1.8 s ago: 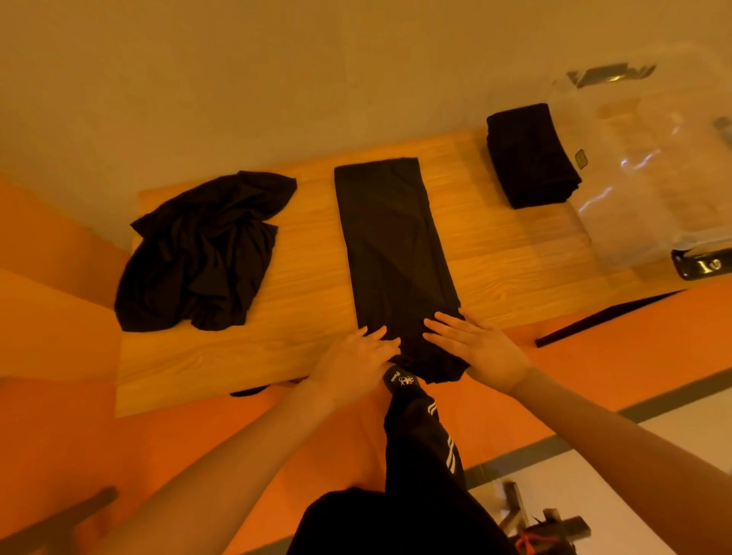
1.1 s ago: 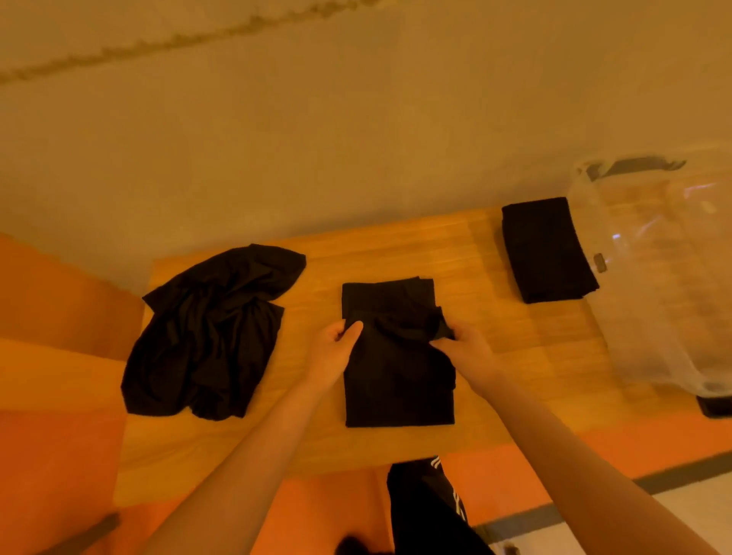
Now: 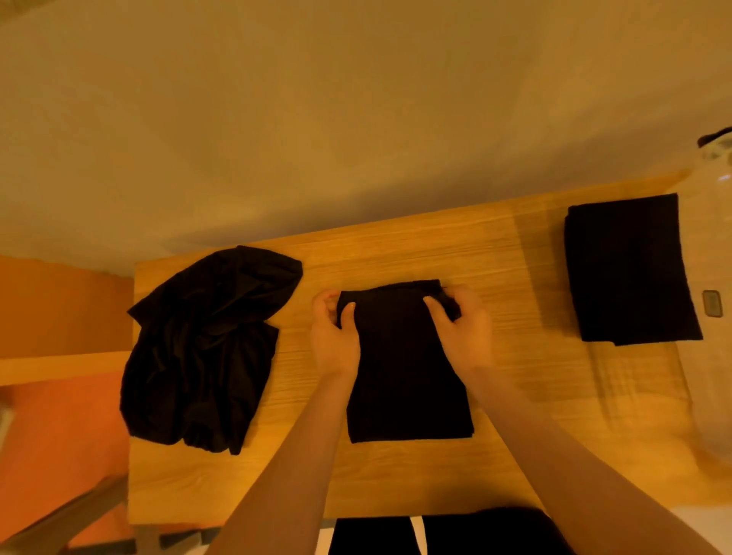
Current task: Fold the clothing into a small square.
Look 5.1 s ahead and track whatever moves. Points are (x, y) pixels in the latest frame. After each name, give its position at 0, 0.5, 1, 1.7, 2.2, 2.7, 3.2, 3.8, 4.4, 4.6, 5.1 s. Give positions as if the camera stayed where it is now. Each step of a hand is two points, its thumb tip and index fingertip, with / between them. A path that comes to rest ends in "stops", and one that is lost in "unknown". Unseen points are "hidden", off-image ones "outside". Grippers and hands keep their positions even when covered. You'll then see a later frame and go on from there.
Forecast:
black folded garment: (404, 362) (407, 361) (405, 366) (408, 369) (413, 369) (414, 365) (410, 344) (406, 342) (449, 338) (466, 346) (553, 419)
left hand: (348, 301)/(335, 289) (394, 379)/(368, 344) (396, 432)/(352, 384) (363, 415)/(355, 404) (404, 462)/(389, 401) (381, 417)/(391, 402) (375, 344)/(368, 334) (357, 339)/(342, 337) (398, 358)/(362, 323) (394, 371)/(363, 333) (392, 372)/(363, 331)
right hand: (430, 296)/(433, 289) (427, 331)/(439, 294) (455, 390)/(470, 351) (456, 353)/(453, 358) (458, 455)/(445, 395) (462, 377)/(452, 369) (440, 299)/(434, 286) (439, 284)/(457, 276) (462, 341)/(483, 302) (445, 361)/(433, 320) (512, 407)/(539, 367)

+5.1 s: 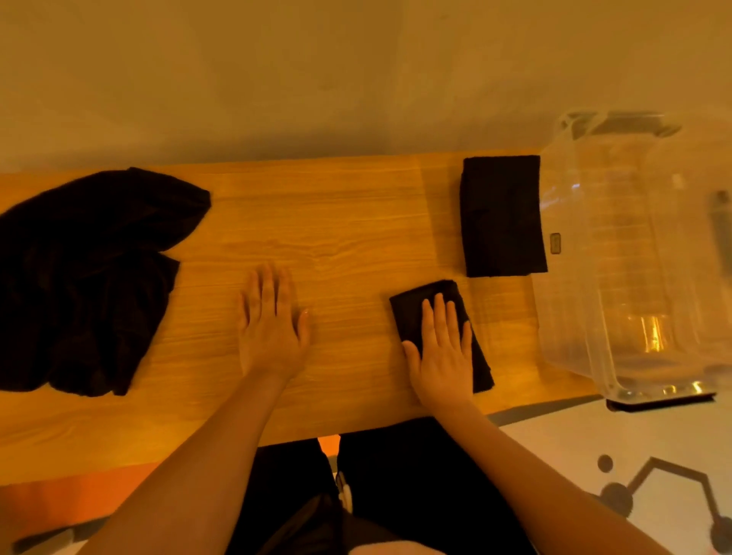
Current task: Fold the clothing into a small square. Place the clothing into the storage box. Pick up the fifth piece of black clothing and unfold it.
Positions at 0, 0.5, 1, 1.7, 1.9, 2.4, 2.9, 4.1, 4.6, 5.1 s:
black folded garment: (441, 338) (512, 334) (499, 345) (499, 345) (499, 345) (499, 345) (499, 345) hidden hidden hidden
black sleeveless top: (91, 272) (91, 272) (91, 272) (91, 272) (77, 282) outside hidden hidden hidden hidden
left hand: (303, 307)/(276, 268) (305, 309)/(277, 270) (305, 307)/(278, 269) (104, 330)/(59, 301) (73, 331)/(55, 302) outside unknown
right hand: (410, 334)/(434, 302) (482, 319)/(506, 289) (453, 335)/(466, 303) (137, 267)/(118, 213) (141, 232)/(136, 233) outside unknown

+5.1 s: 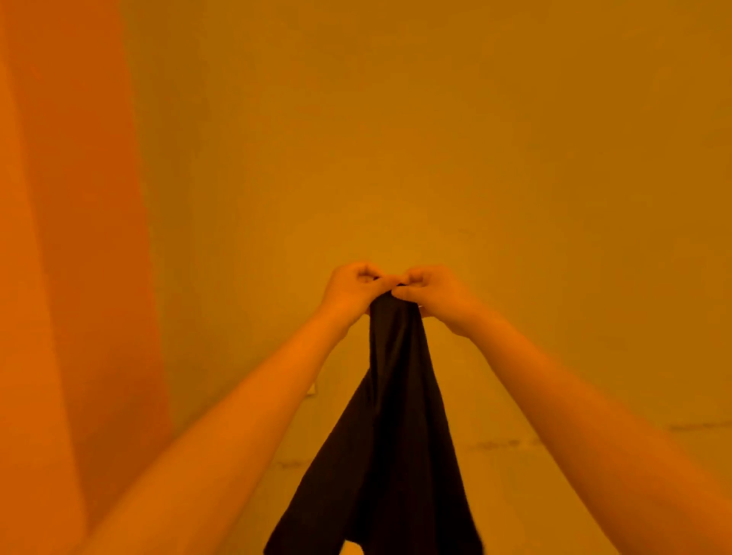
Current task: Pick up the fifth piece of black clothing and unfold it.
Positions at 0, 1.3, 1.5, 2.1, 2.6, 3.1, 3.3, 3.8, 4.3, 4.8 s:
black sleeveless top: (389, 446) (372, 441) (381, 437) (412, 480) (377, 462) (374, 446) (388, 448) (408, 434) (421, 438) (431, 436)
left hand: (397, 280)/(387, 282) (380, 309)/(384, 295) (373, 337)/(382, 346) (265, 403)/(247, 412) (236, 294)/(238, 301) (232, 279)/(238, 290) (243, 292)/(229, 304) (269, 298)/(249, 304) (269, 316)/(241, 321) (271, 315)/(259, 322)
right hand: (391, 292)/(393, 291) (396, 277)/(394, 280) (404, 261)/(413, 268) (500, 312)/(503, 313) (509, 330)/(507, 337) (530, 314)/(557, 318) (536, 286)/(558, 299) (544, 273)/(547, 272) (553, 278)/(553, 283) (555, 282)/(562, 289)

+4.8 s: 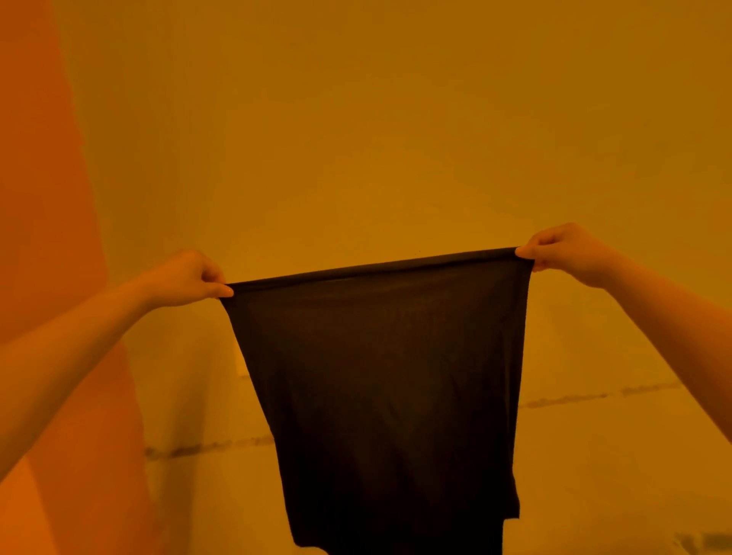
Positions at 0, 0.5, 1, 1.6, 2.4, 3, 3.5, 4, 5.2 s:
black sleeveless top: (395, 406) (391, 407) (382, 416) (397, 409) (455, 391) (496, 450) outside outside outside
left hand: (231, 291)/(220, 299) (235, 291)/(222, 291) (216, 324)/(197, 332) (232, 309)/(238, 302) (319, 297)/(315, 296) (314, 411)/(315, 404) outside outside outside
right hand: (517, 253)/(523, 261) (526, 257)/(512, 255) (516, 255)/(518, 267) (517, 259)/(517, 248) (552, 273)/(550, 271) (652, 368)/(639, 353) outside outside outside

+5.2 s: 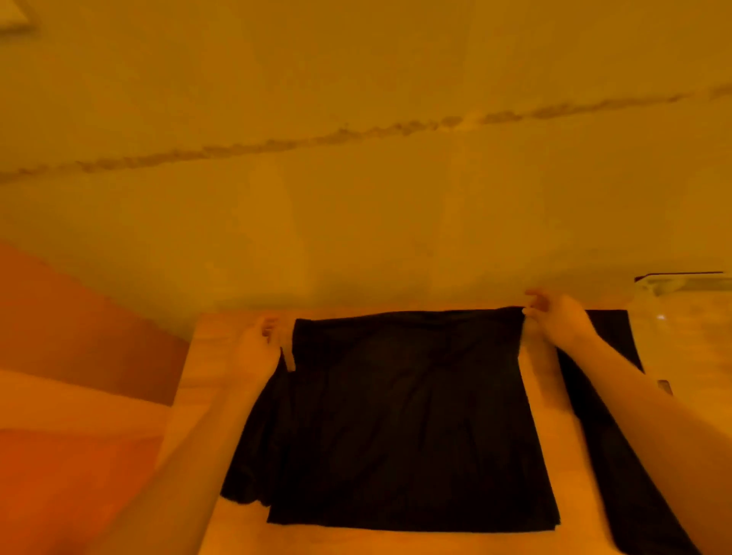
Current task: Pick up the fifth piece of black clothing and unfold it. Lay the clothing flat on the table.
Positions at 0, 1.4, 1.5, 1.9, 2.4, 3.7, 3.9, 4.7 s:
black sleeveless top: (412, 421) (419, 429) (419, 430) (426, 444) (424, 429) (421, 492) (430, 551) outside
left hand: (277, 329)/(278, 323) (299, 522)/(297, 521) (288, 520)/(289, 522) (321, 462)/(318, 441) (352, 357)/(339, 329) (275, 538)/(287, 519) (220, 497)/(231, 479) (216, 445)/(230, 457)
right hand: (526, 309)/(523, 297) (562, 506)/(562, 500) (571, 505)/(571, 506) (530, 426)/(534, 402) (486, 356)/(499, 327) outside/(567, 533) (684, 552)/(656, 521) (661, 470)/(621, 453)

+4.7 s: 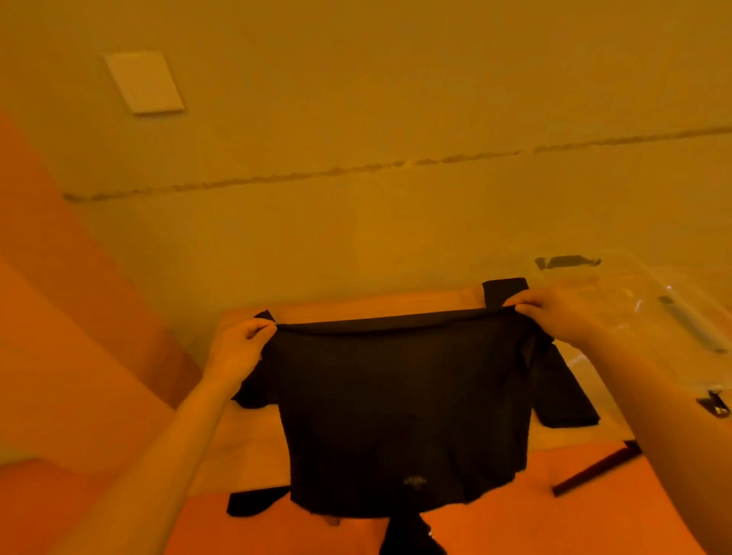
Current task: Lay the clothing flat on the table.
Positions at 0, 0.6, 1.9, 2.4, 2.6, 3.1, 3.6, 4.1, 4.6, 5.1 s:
black sleeveless top: (403, 410) (404, 369) (403, 370) (405, 400) (406, 406) (403, 370) (401, 361) (402, 361) (407, 350) (410, 347)
left hand: (271, 324)/(280, 329) (309, 302)/(306, 303) (371, 444)/(352, 419) (312, 516)/(349, 457) (314, 536)/(350, 480) (316, 378)/(323, 376) (319, 329)/(319, 338) (365, 354)/(347, 341) (373, 330)/(369, 309) (389, 320)/(375, 301)
right hand: (518, 304)/(502, 305) (461, 291)/(451, 286) (461, 429)/(463, 395) (529, 503)/(483, 448) (528, 503)/(484, 448) (495, 364)/(486, 359) (478, 327)/(477, 328) (442, 344)/(445, 334) (459, 349)/(478, 343) (454, 352)/(462, 347)

